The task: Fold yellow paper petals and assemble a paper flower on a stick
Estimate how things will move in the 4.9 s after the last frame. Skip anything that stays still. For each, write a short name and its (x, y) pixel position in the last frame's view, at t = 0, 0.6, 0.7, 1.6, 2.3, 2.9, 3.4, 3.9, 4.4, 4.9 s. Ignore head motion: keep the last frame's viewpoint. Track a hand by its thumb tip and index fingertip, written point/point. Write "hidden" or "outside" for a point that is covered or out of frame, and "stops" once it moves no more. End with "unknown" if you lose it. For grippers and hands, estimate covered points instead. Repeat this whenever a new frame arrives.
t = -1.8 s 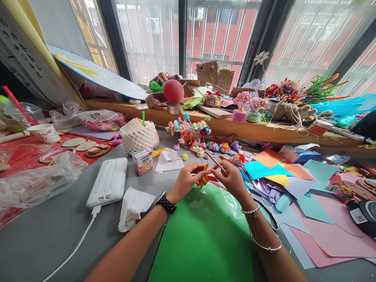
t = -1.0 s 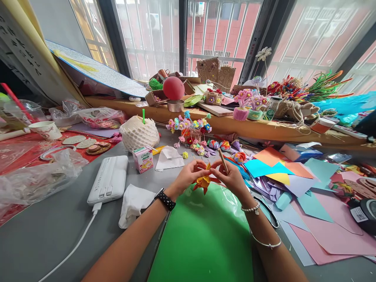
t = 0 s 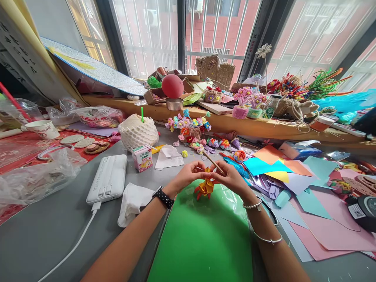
thin wooden stick: (214, 163) (214, 162) (214, 162) (211, 162) (212, 161) (207, 163) (203, 169) (203, 166) stops

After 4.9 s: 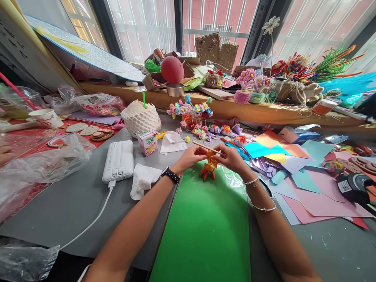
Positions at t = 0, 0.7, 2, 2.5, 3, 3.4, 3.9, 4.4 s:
yellow and orange paper flower: (209, 167) (208, 167) (214, 153) (213, 155) (213, 154) (212, 155) (210, 154) (212, 152)
thin wooden stick: (207, 147) (210, 145) (218, 135) (216, 138) (213, 141) (211, 143) (215, 152) (228, 138)
left hand: (210, 157)/(208, 154) (211, 158)/(208, 156) (211, 154)/(211, 147) (215, 159)/(215, 160) stops
right hand: (213, 157)/(213, 155) (211, 158)/(213, 157) (220, 149)/(216, 146) (219, 149)/(216, 148) (219, 150)/(215, 148) (219, 151)/(214, 150) (218, 151)/(214, 146) (225, 146)/(215, 146)

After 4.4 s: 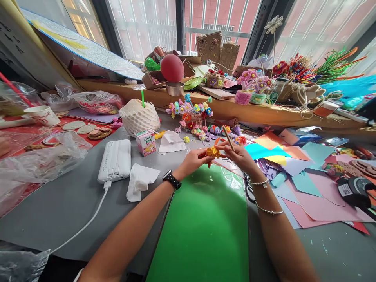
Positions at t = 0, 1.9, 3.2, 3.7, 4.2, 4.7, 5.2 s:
yellow and orange paper flower: (211, 153) (208, 149) (206, 145) (203, 145) (202, 145) (205, 150) (208, 150)
thin wooden stick: (229, 139) (213, 146) (209, 146) (206, 147) (206, 153) (212, 146) (211, 148)
left hand: (214, 157)/(215, 159) (212, 156)/(206, 136) (208, 151)/(202, 136) (212, 152)/(206, 135) (209, 150)/(208, 139) (213, 157)/(211, 144) (215, 157)/(213, 144)
right hand: (225, 147)/(214, 147) (216, 151)/(217, 152) (213, 150)/(215, 154) (212, 152)/(212, 154) (210, 157)/(205, 154) (215, 151)/(213, 148) (215, 151)/(217, 154)

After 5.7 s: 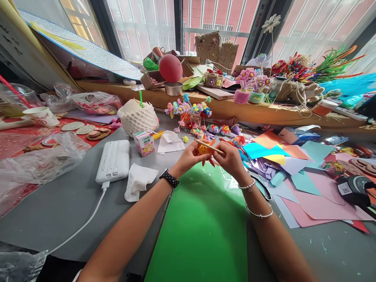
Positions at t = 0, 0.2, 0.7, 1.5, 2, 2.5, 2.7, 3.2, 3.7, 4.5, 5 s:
thin wooden stick: (209, 146) (206, 151) (215, 138) (200, 155) (204, 156) (202, 159) (202, 158) (198, 151) (200, 146) (240, 159) (219, 156)
left hand: (212, 156)/(209, 143) (211, 157)/(210, 145) (210, 155)/(209, 140) (211, 156)/(210, 143) (212, 163)/(215, 149) (214, 164)/(216, 151) (213, 163)/(216, 152) (210, 157)/(211, 150) (202, 144)/(199, 138) (204, 154)/(206, 155) (206, 155)/(207, 155)
right hand: (213, 152)/(217, 157) (212, 154)/(212, 157) (220, 145)/(214, 148) (212, 157)/(208, 147) (216, 158)/(213, 161) (213, 161)/(212, 162) (213, 159)/(210, 161) (211, 154)/(205, 152) (212, 151)/(208, 149) (207, 156)/(205, 155) (208, 152)/(212, 162)

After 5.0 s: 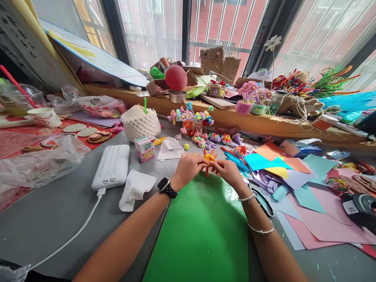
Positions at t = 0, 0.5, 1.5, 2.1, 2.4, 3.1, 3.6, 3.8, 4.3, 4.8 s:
yellow and orange paper flower: (209, 161) (210, 158) (204, 163) (202, 157) (204, 159) (208, 159) stops
thin wooden stick: (220, 166) (201, 163) (196, 168) (193, 166) (193, 162) (205, 152) (201, 152) (198, 156) stops
left hand: (207, 164)/(208, 164) (196, 147)/(198, 148) (205, 160)/(210, 154) (201, 157)/(206, 156) (202, 156)/(208, 156) (204, 155)/(202, 139) (209, 164)/(207, 150) stops
right hand: (210, 161)/(212, 172) (211, 164)/(218, 173) (208, 167)/(213, 170) (206, 167)/(210, 167) (206, 165)/(211, 167) (213, 156)/(215, 164) (211, 157)/(213, 165) stops

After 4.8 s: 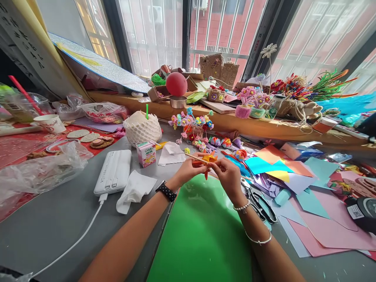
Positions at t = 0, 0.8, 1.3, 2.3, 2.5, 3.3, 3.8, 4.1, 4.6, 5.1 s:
thin wooden stick: (199, 159) (197, 161) (214, 159) (208, 173) (208, 170) (208, 172) (205, 173) (206, 173) (211, 174) (210, 182)
right hand: (211, 163)/(212, 169) (208, 165)/(213, 170) (209, 164)/(216, 163) (216, 167)/(215, 168) (216, 171)/(214, 167) (216, 169)/(213, 162) (211, 172)/(212, 165) (214, 169)/(212, 165) (216, 166)/(212, 163) (213, 170)/(212, 161)

